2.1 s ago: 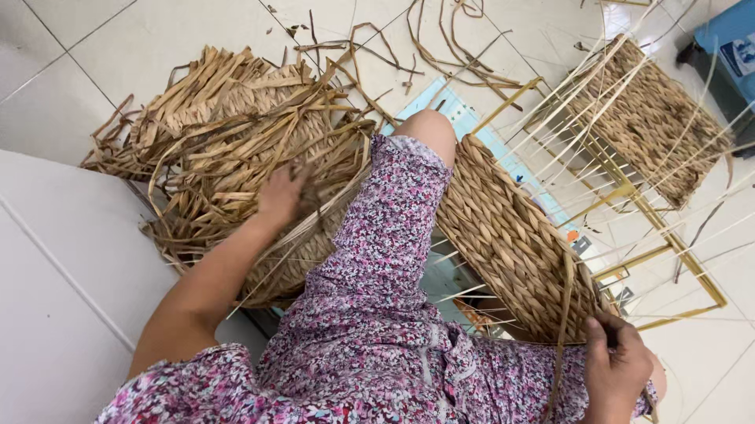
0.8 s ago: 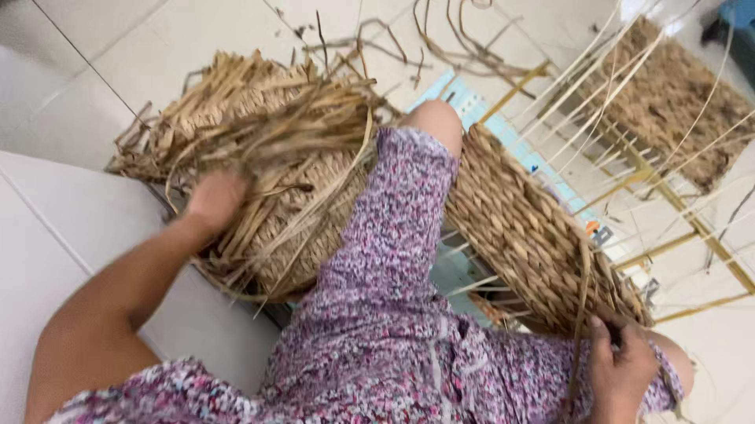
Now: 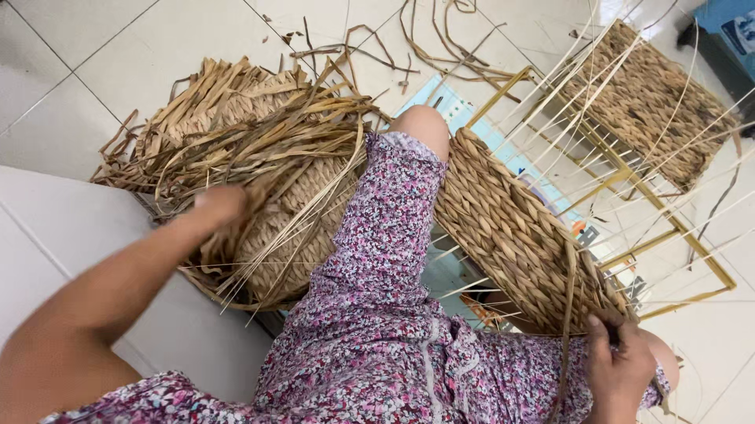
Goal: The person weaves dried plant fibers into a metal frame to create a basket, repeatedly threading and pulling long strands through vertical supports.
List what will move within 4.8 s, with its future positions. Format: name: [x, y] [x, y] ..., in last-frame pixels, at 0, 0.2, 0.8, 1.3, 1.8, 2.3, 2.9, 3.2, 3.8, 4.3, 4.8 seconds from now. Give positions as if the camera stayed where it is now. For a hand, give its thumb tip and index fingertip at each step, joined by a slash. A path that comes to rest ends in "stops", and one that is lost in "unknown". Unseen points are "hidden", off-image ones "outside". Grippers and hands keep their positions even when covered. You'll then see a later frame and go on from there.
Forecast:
partly woven basket on gold metal frame: [537, 236] [538, 243] [544, 244] [544, 244] [544, 244] [544, 244] [547, 247] [545, 249] [547, 249] [545, 252] [548, 258]
bundle of dried plant fibers: [254, 147] [260, 154] [252, 159] [248, 162] [256, 152] [254, 156] [271, 151] stops
dried fiber strand: [567, 312] [567, 312] [567, 312] [567, 312] [567, 312] [567, 312] [567, 312] [567, 312] [649, 414] [598, 360] [581, 358]
dried fiber strand: hidden hidden [312, 107] [419, 172] [709, 111] [671, 212] [636, 305] [607, 285] [613, 296] [641, 262] [629, 314]
left hand: [246, 210]/[233, 216] [257, 170]/[256, 169] [313, 118]/[312, 126] [373, 190]/[370, 188] [243, 155]/[231, 154] [309, 219]/[317, 210] [546, 247]/[556, 245] [584, 258]/[587, 252] [603, 275]/[617, 271] [597, 286]/[601, 279] [590, 282]/[590, 280]
right hand: [592, 319]/[600, 316] [579, 311]/[588, 304] [534, 274]/[533, 269] [477, 167]/[465, 163] outside/[733, 243] outside/[744, 282] [629, 309]/[634, 304] [618, 296]/[618, 288] [581, 310]/[598, 314] [662, 298]/[637, 290] [666, 349]/[712, 331]

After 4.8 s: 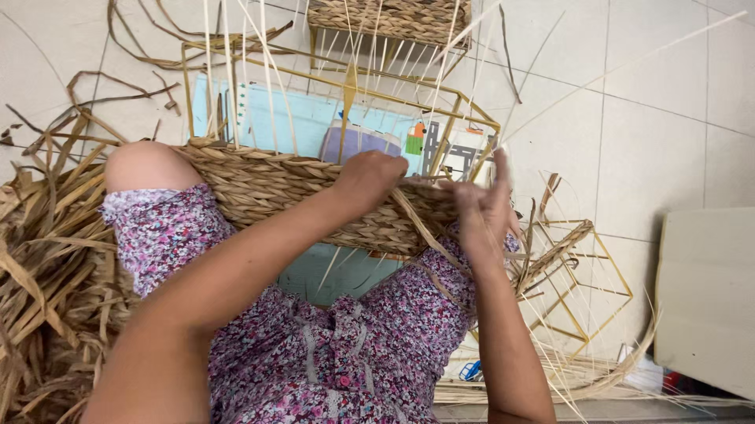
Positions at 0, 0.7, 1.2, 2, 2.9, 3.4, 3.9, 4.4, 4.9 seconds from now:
partly woven basket on gold metal frame: [324, 186] [317, 186] [316, 185] [321, 185] [315, 185] [315, 183] [313, 187] [310, 187] [307, 188]
dried fiber strand: [431, 238] [428, 189] [439, 217] [497, 281] [454, 223] [462, 236] [460, 240] [453, 196] [508, 202]
dried fiber strand: [425, 181] [422, 195] [422, 175] [433, 191] [423, 197] [468, 189] [444, 194] [445, 188] [445, 180]
left hand: [395, 175]/[395, 173] [406, 189]/[410, 178] [394, 176]/[397, 168] [410, 178]/[404, 177] [411, 181]/[414, 174] [414, 187]/[423, 182] [417, 177]/[416, 179] [420, 200]/[427, 181] [424, 187]/[427, 182]
right hand: [448, 194]/[469, 156] [432, 193]/[436, 192] [411, 182]/[416, 173] [449, 198]/[454, 193] [438, 185]/[436, 173] [492, 189]/[508, 172] [457, 200]/[462, 201] [460, 207]/[471, 204] [446, 178]/[447, 164]

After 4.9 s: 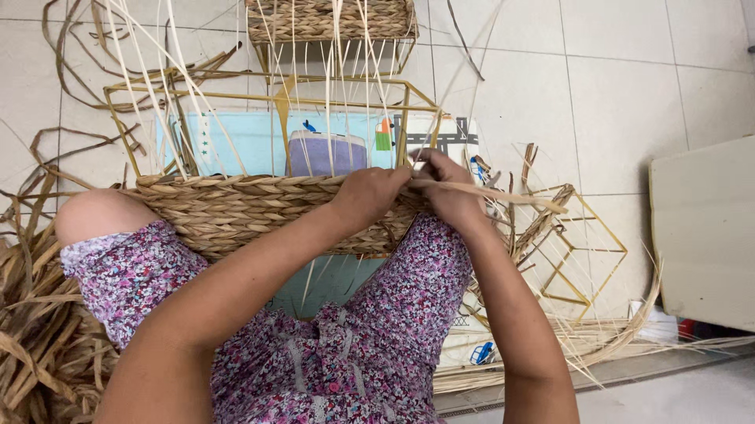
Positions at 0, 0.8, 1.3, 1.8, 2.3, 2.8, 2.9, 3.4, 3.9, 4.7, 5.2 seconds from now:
partly woven basket on gold metal frame: [277, 203] [278, 203] [274, 204] [275, 199] [279, 201] [295, 187] [295, 187] [295, 187] [295, 187] [295, 187] [294, 198]
bundle of dried plant fibers: [24, 316] [24, 316] [24, 316] [24, 316] [24, 316] [24, 316] [24, 316] [31, 302] [5, 334] [49, 309] [49, 309]
dried fiber strand: [484, 192] [436, 192] [426, 186] [418, 206] [446, 244] [457, 227] [457, 227] [457, 227] [457, 227] [457, 227] [462, 250]
dried fiber strand: [419, 177] [431, 186] [447, 169] [465, 150] [455, 127] [447, 168] [477, 171] [497, 171] hidden hidden hidden
long dried fiber strand: hidden hidden hidden hidden hidden hidden hidden [52, 281] [56, 326] [343, 207] [674, 284]
left hand: [399, 186]/[402, 181] [398, 185]/[404, 183] [418, 188]/[411, 175] [416, 179]/[411, 176] [418, 180]/[420, 177] [331, 161]/[334, 138] [175, 140]/[168, 116] [12, 255]/[12, 279] [28, 276]/[14, 302] [201, 273]/[207, 245] [427, 207]/[435, 201]
right hand: [422, 175]/[421, 160] [456, 189]/[463, 176] [430, 192]/[439, 185] [423, 211]/[433, 209] [433, 151]/[438, 146] [487, 155]/[496, 145] [518, 165]/[514, 152] [598, 171]/[587, 169] [429, 161]/[428, 156] [538, 153]/[536, 145] outside

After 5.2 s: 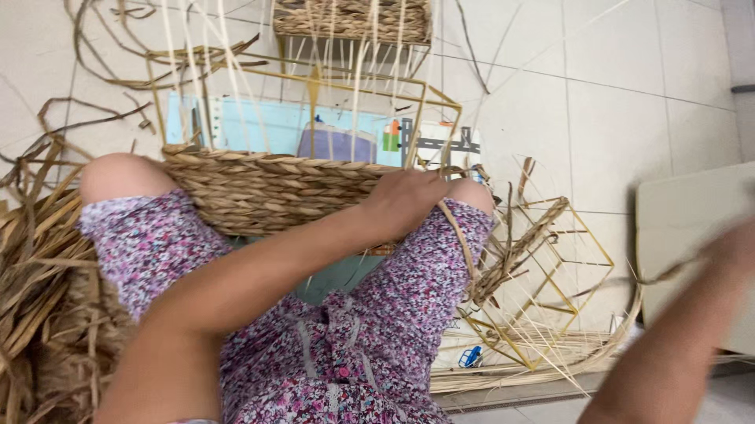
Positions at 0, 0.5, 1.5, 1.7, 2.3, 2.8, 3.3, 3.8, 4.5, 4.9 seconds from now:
partly woven basket on gold metal frame: [301, 186] [283, 192] [284, 195] [283, 193] [284, 191] [282, 191] [280, 192] [285, 192] [286, 183] [292, 182]
dried fiber strand: [462, 241] [459, 238] [459, 236] [432, 208] [435, 181] [388, 223] [411, 233] [448, 240] [431, 229] [466, 204]
long dried fiber strand: [661, 274] [434, 170] [440, 181] [394, 223] [369, 295] [368, 295] [363, 297] [367, 295] [362, 286] [410, 255]
left hand: [431, 198]/[439, 193] [418, 170]/[422, 162] [442, 170]/[424, 172] [429, 181]/[427, 172] [427, 181]/[430, 170] [423, 175]/[432, 169] [428, 167]/[422, 169] [429, 162]/[420, 147] [418, 166]/[416, 148] [381, 201]/[391, 194]
right hand: [753, 183]/[733, 164] [441, 174]/[437, 172] [442, 196]/[457, 204] [411, 232]/[410, 230] [445, 171]/[446, 169] [439, 180]/[441, 174] [435, 154]/[455, 120] [437, 167]/[434, 166] [432, 184]/[427, 175] [434, 170]/[435, 160]

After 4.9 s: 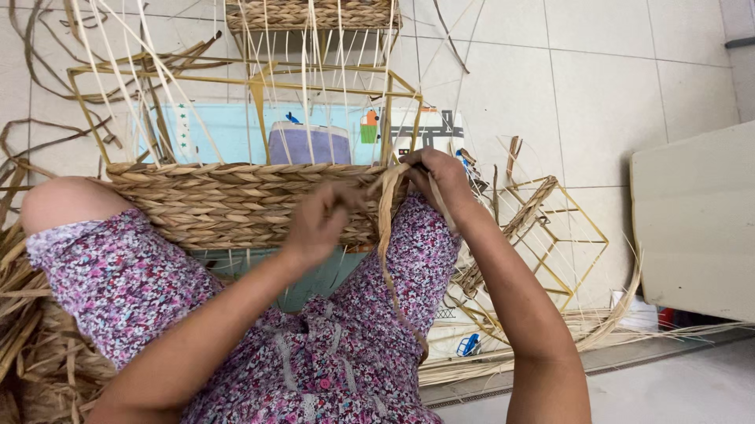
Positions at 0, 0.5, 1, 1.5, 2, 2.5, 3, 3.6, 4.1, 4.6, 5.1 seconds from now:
partly woven basket on gold metal frame: [260, 191] [264, 191] [257, 196] [257, 195] [261, 193] [260, 193] [265, 194] [263, 197] [268, 199] [281, 196] [293, 173]
bundle of dried plant fibers: [17, 309] [17, 309] [17, 309] [17, 309] [17, 309] [17, 309] [17, 309] [17, 309] [17, 309] [17, 309] outside
dried fiber strand: [441, 203] [408, 185] [430, 208] hidden hidden hidden hidden hidden hidden hidden hidden
long dried fiber strand: [385, 259] [380, 254] [397, 238] [410, 184] [179, 176] [188, 206] [197, 204] [347, 230] [344, 240] [358, 225] [348, 220]
left hand: [351, 206]/[361, 198] [381, 333]/[387, 330] [384, 175]/[384, 161] [358, 169]/[352, 136] [364, 168]/[369, 163] [373, 174]/[378, 171] [356, 159]/[354, 159] [365, 171]/[374, 166] [346, 180]/[356, 154] [277, 197]/[281, 190] outside
right hand: [406, 170]/[406, 160] [397, 168]/[396, 159] [402, 164]/[400, 166] [386, 152]/[391, 157] [390, 174]/[390, 170] [393, 156]/[390, 152] [376, 170]/[375, 163] [385, 176]/[387, 171] [376, 174]/[372, 170] [391, 161]/[388, 154] [400, 155]/[410, 133]

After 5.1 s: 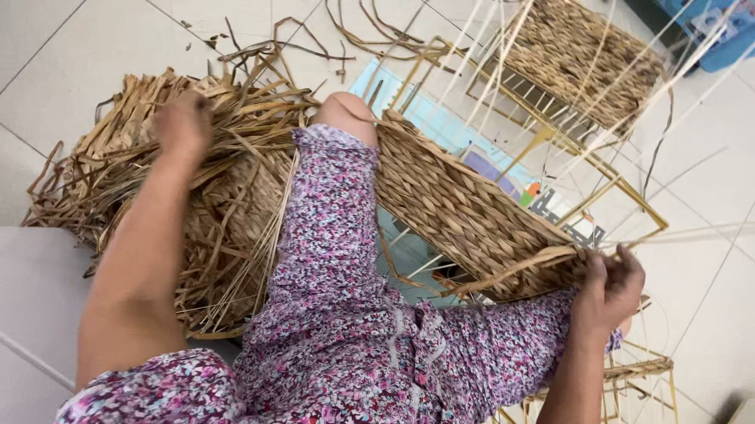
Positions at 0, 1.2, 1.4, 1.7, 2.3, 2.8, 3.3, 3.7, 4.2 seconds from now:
partly woven basket on gold metal frame: [484, 206] [491, 212] [489, 216] [470, 212] [463, 212] [459, 209] [456, 211] [463, 214] [462, 213]
bundle of dried plant fibers: [177, 165] [244, 166] stops
long dried fiber strand: [501, 273] [518, 285] [505, 289] [501, 281] [486, 291] [509, 278] [431, 273] [447, 259] [443, 208]
long dried fiber strand: hidden [484, 160] [431, 158] [440, 169] [439, 178] [438, 178] [437, 176] [440, 177] [444, 174]
left hand: [205, 109]/[212, 111] [362, 94]/[364, 82] [512, 236]/[540, 204] [545, 246]/[562, 244] [549, 248]/[555, 246] [534, 281]/[525, 255] [538, 254]/[547, 250] [539, 240]/[555, 241] [515, 257]/[526, 252]
right hand: [599, 259]/[621, 248] [634, 262]/[632, 258] [562, 249]/[563, 243] [590, 264]/[597, 259] [559, 273]/[565, 264] [568, 246]/[574, 251] [565, 248]/[571, 250] [559, 252]/[565, 251] [553, 248]/[561, 248]

